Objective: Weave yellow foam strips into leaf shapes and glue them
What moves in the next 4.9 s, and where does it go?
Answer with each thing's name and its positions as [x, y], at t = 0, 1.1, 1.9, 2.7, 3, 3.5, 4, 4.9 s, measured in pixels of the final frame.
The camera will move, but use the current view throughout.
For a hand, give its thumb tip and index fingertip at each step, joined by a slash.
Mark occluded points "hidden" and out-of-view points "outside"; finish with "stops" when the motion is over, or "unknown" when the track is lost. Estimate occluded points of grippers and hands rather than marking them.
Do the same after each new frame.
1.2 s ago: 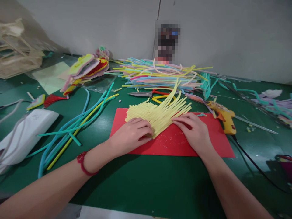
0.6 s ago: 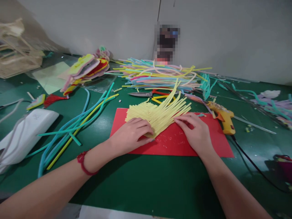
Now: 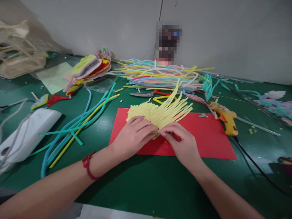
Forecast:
left hand: [156, 133]/[157, 131] [151, 133]/[155, 133] [154, 134]/[156, 134] [154, 135]/[156, 135] [154, 134]/[156, 135] [154, 132]/[156, 133] [152, 133]/[156, 132] [155, 135]/[155, 137]

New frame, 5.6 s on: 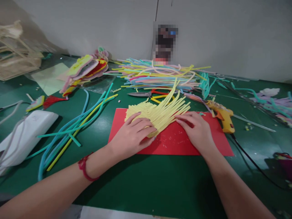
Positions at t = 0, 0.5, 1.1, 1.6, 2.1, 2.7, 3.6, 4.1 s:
left hand: [154, 136]/[156, 132] [156, 136]/[156, 132] [176, 139]/[170, 124] [175, 142]/[169, 126] [176, 143]/[170, 126] [175, 141]/[170, 126] [172, 138]/[171, 128] [171, 135]/[169, 122]

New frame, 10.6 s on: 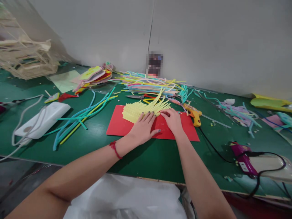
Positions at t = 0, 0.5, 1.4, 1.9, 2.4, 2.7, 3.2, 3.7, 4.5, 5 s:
yellow hot glue gun: [194, 114] [194, 114] [194, 113] [197, 109] [200, 107] [201, 107] [201, 107] [199, 107] [194, 102] [213, 94]
short yellow strip: hidden hidden hidden hidden hidden [197, 100] [201, 98] [198, 98] [190, 94] [195, 109]
right hand: [162, 113]/[160, 113] [162, 112]/[160, 113] [197, 113]/[199, 115] [196, 113]/[197, 115] [200, 112]/[202, 113] [197, 111]/[201, 112] [193, 109]/[200, 111] [194, 109]/[197, 110] [190, 107]/[192, 107] [209, 100]/[201, 103]

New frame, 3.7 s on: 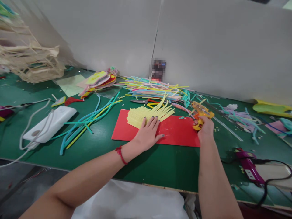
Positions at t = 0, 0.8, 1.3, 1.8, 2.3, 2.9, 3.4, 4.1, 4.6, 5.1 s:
yellow hot glue gun: [203, 113] [199, 108] [219, 101] [184, 109] [181, 109] [183, 110] [185, 110] [181, 113] stops
short yellow strip: [202, 103] [194, 99] [199, 114] [205, 131] stops
left hand: [164, 135]/[159, 121] [184, 111]/[185, 116] unknown
right hand: [198, 114]/[202, 116] [195, 112]/[196, 113] [215, 107]/[206, 108] [183, 110]/[183, 118] [181, 112]/[180, 119] [184, 113]/[183, 121] [185, 113]/[184, 120] [176, 120]/[183, 118] [177, 122]/[182, 118] [178, 123]/[181, 118]

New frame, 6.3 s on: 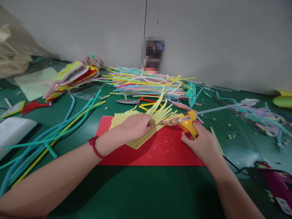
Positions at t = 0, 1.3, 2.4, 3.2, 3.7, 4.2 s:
yellow hot glue gun: [185, 121] [198, 117] [207, 118] stops
left hand: [151, 125]/[147, 128] [157, 128]/[153, 125] [157, 128]/[153, 126] [158, 130]/[153, 125] [151, 123]/[154, 125] [150, 125]/[153, 126]
right hand: [184, 132]/[186, 124] [191, 127]/[197, 122] [212, 119]/[210, 119] [167, 118]/[165, 119] stops

